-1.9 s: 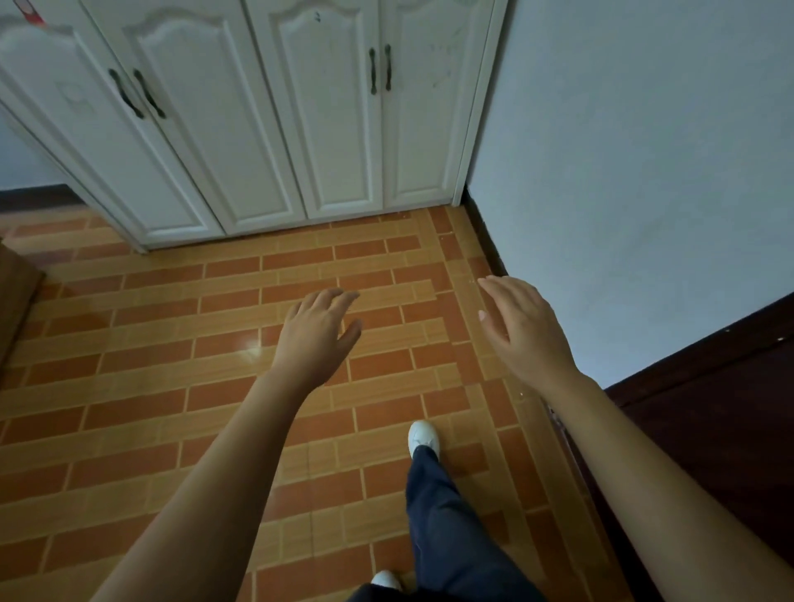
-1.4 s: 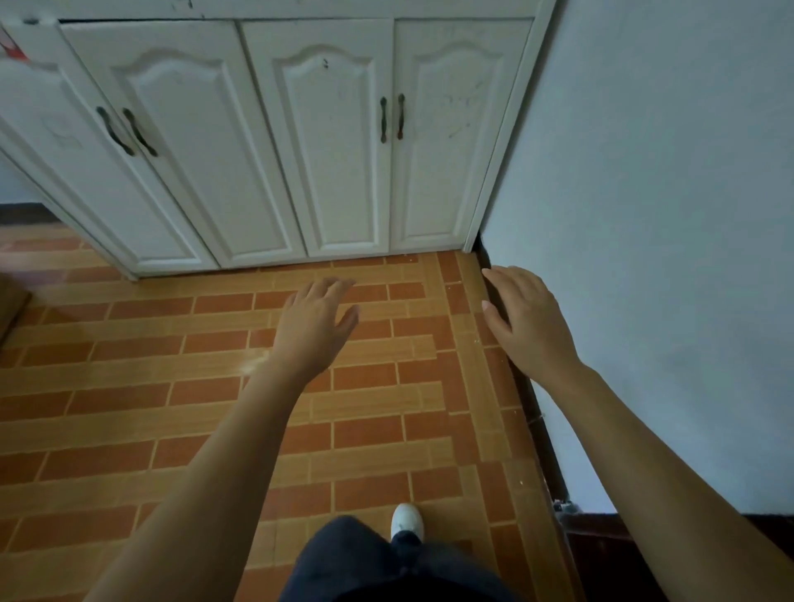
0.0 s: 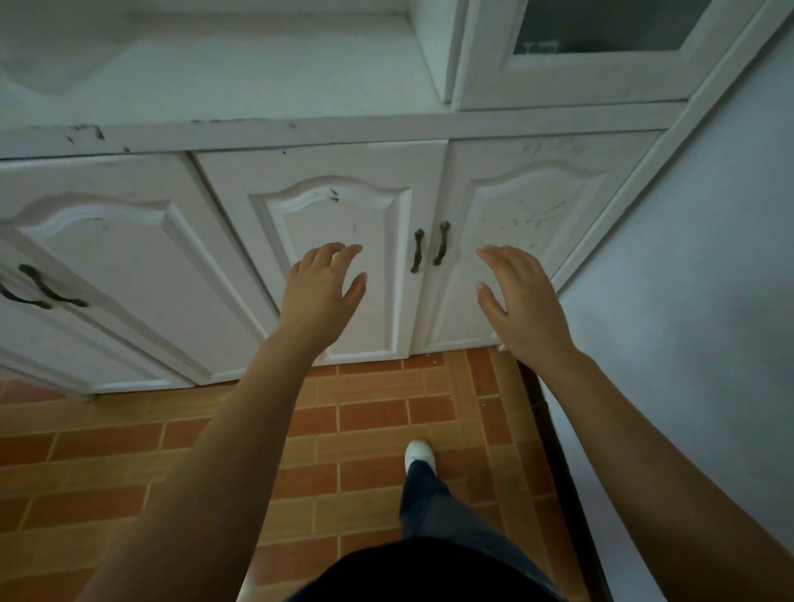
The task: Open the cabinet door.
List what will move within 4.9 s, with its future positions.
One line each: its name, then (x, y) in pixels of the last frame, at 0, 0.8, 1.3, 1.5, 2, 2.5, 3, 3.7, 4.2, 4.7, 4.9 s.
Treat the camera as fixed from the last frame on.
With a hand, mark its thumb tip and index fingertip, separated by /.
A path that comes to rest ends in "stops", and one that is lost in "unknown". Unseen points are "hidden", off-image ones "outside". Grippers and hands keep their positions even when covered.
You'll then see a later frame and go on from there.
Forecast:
white cabinet door with glass pane: (608, 31) (608, 31) (608, 31) (608, 31) (608, 31) outside outside outside outside outside outside
left hand: (361, 274)/(355, 246) (418, 199)/(413, 173) (411, 72)/(407, 35) (425, 21)/outside (435, 29)/outside (423, 95)/(424, 65) (423, 88)/(418, 72) (421, 88)/(414, 82) (419, 97)/(418, 97) (486, 107)/(485, 103) (526, 127)/(541, 107)
right hand: (482, 283)/(482, 252) (502, 190)/(498, 169) (523, 76)/(525, 50) outside outside outside outside outside outside outside outside

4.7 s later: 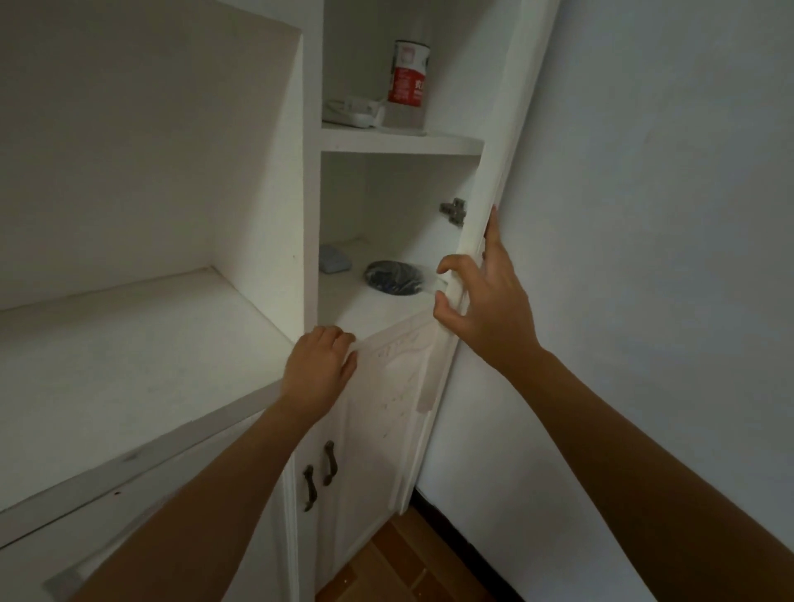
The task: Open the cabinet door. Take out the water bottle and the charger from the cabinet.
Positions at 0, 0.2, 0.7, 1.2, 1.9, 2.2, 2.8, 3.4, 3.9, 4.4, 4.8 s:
white cabinet door with glass pane: (502, 149) (512, 146) (575, 164) (623, 150) (651, 127) (655, 111) stops
white charger with cable: (363, 110) (363, 110) (363, 110) (363, 110) (363, 110) (363, 110) (363, 110) (363, 110) (363, 110) (367, 111) (366, 78)
left hand: (350, 355)/(345, 349) (394, 363)/(389, 337) (478, 366)/(485, 322) (529, 347)/(545, 309) (558, 310)/(585, 276) (551, 290)/(572, 255) (388, 251)/(377, 233) (428, 136)/(419, 106) (381, 109)/(360, 71) (369, 121)/(350, 103) (369, 91)/(352, 58)
right hand: (428, 289)/(435, 267) (437, 300)/(447, 272) (537, 310)/(545, 271) (640, 308)/(656, 267) (659, 290)/(683, 253) (623, 258)/(631, 226) (486, 233)/(476, 212) (484, 163)/(470, 145) (442, 133)/(435, 114) (448, 124)/(439, 105) (446, 106)/(436, 95)

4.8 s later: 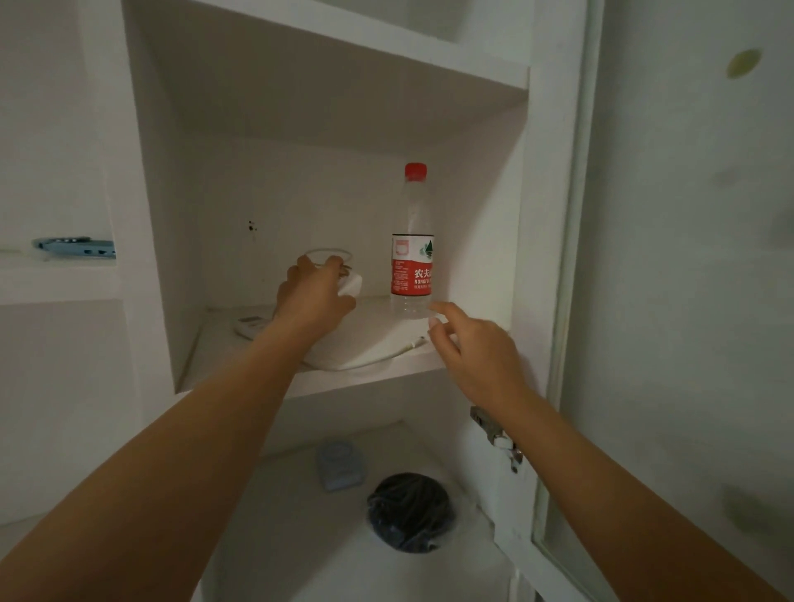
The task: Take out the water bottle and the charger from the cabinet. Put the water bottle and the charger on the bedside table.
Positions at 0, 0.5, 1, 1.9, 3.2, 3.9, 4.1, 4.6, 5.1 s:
water bottle with red cap: (412, 246) (413, 243) (413, 244) (469, 237) outside hidden hidden hidden hidden
white charger with cable: (347, 284) (355, 288) (354, 289) (385, 262) outside hidden hidden hidden hidden
left hand: (352, 297)/(337, 265) (354, 302)/(349, 262) (353, 303)/(349, 266) (387, 290)/(385, 237) outside unknown
right hand: (431, 316)/(426, 299) (399, 280)/(408, 272) (392, 281)/(409, 269) (449, 284)/(473, 264) outside unknown

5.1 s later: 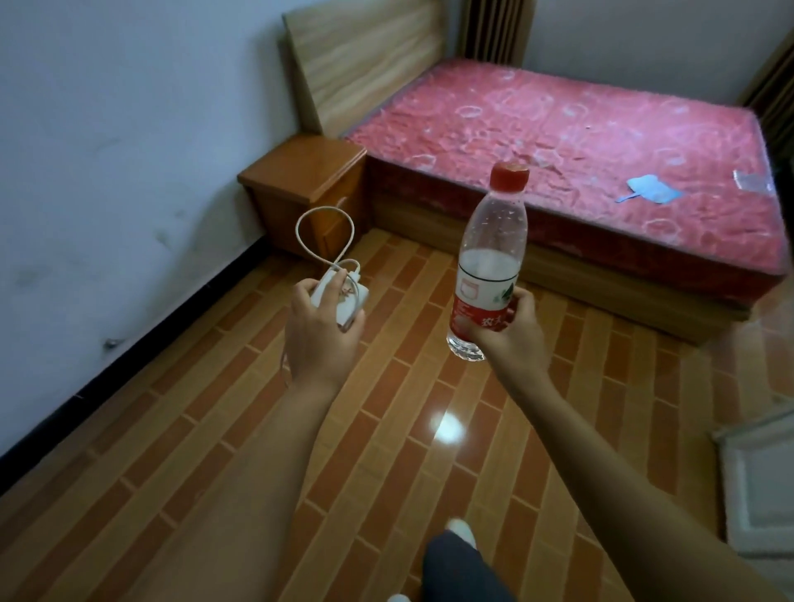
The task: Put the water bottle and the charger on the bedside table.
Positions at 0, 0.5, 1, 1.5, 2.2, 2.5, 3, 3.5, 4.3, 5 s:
water bottle with red cap: (489, 267) (444, 160) (401, 110) (352, 68) (319, 48) (315, 55) (314, 95) (312, 120) stops
white charger with cable: (345, 297) (329, 235) (309, 194) (297, 155) (279, 143) (280, 146) (286, 176) (296, 197) stops
left hand: (358, 311)/(341, 272) (352, 208)/(340, 183) (329, 153)/(316, 133) (302, 103)/(290, 87) (292, 84)/(280, 71) (294, 82)/(280, 73) (293, 119)/(279, 112) (299, 149)/(285, 142) (304, 155)/(290, 150) (304, 152)/(290, 147)
right hand: (453, 322)/(492, 286) (427, 203)/(450, 180) (393, 146)/(409, 128) (345, 97)/(360, 86) (321, 70)/(327, 61) (319, 76)/(322, 66) (315, 110)/(317, 107) (311, 134)/(314, 127) (310, 139)/(314, 132) (311, 131)/(315, 124)

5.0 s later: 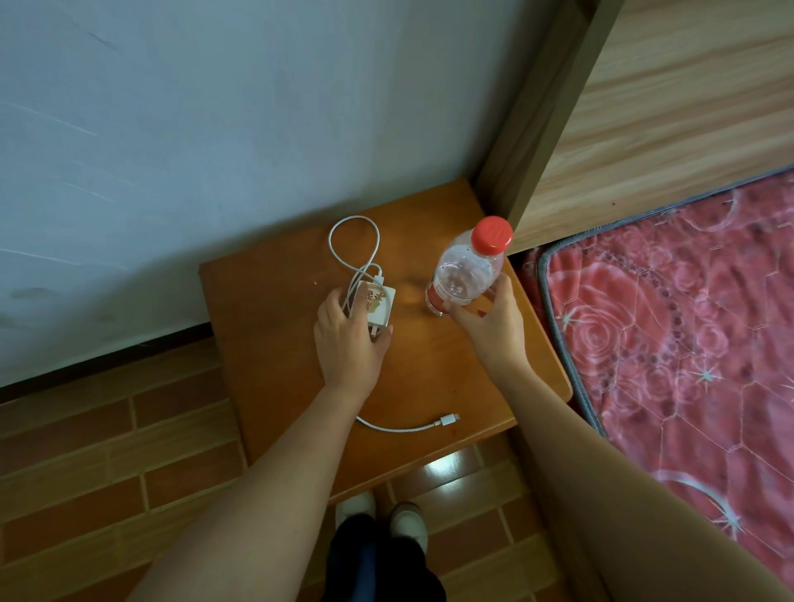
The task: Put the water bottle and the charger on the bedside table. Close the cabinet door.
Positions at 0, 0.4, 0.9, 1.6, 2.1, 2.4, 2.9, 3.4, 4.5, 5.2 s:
water bottle with red cap: (466, 269) (469, 286) (469, 286) (469, 286) hidden hidden hidden hidden hidden hidden
left hand: (388, 325)/(362, 285) (346, 327)/(315, 271) outside unknown
right hand: (443, 300)/(481, 264) (463, 301)/(505, 263) unknown

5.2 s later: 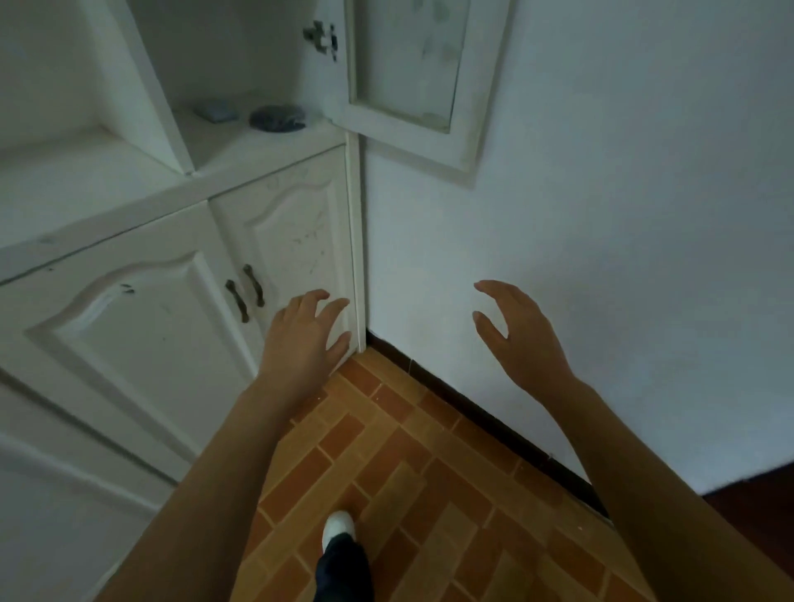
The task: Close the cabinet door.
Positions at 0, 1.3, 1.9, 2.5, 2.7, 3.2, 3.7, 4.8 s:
white cabinet door with glass pane: (409, 68) (409, 68) outside outside outside outside outside outside
left hand: (345, 332)/(340, 299) (385, 109)/(385, 76) (397, 123)/(399, 87) (394, 161)/(396, 120) (398, 166)/(400, 124) (395, 186)/(389, 130) (352, 188)/(337, 145) (226, 159)/(193, 89)
right hand: (477, 314)/(476, 287) (479, 104)/(485, 76) (485, 48)/(512, 11) (478, 33)/(484, 24) (458, 37)/(466, 24) (409, 38)/(418, 14) (360, 33)/(352, 7) (257, 70)/(236, 10)

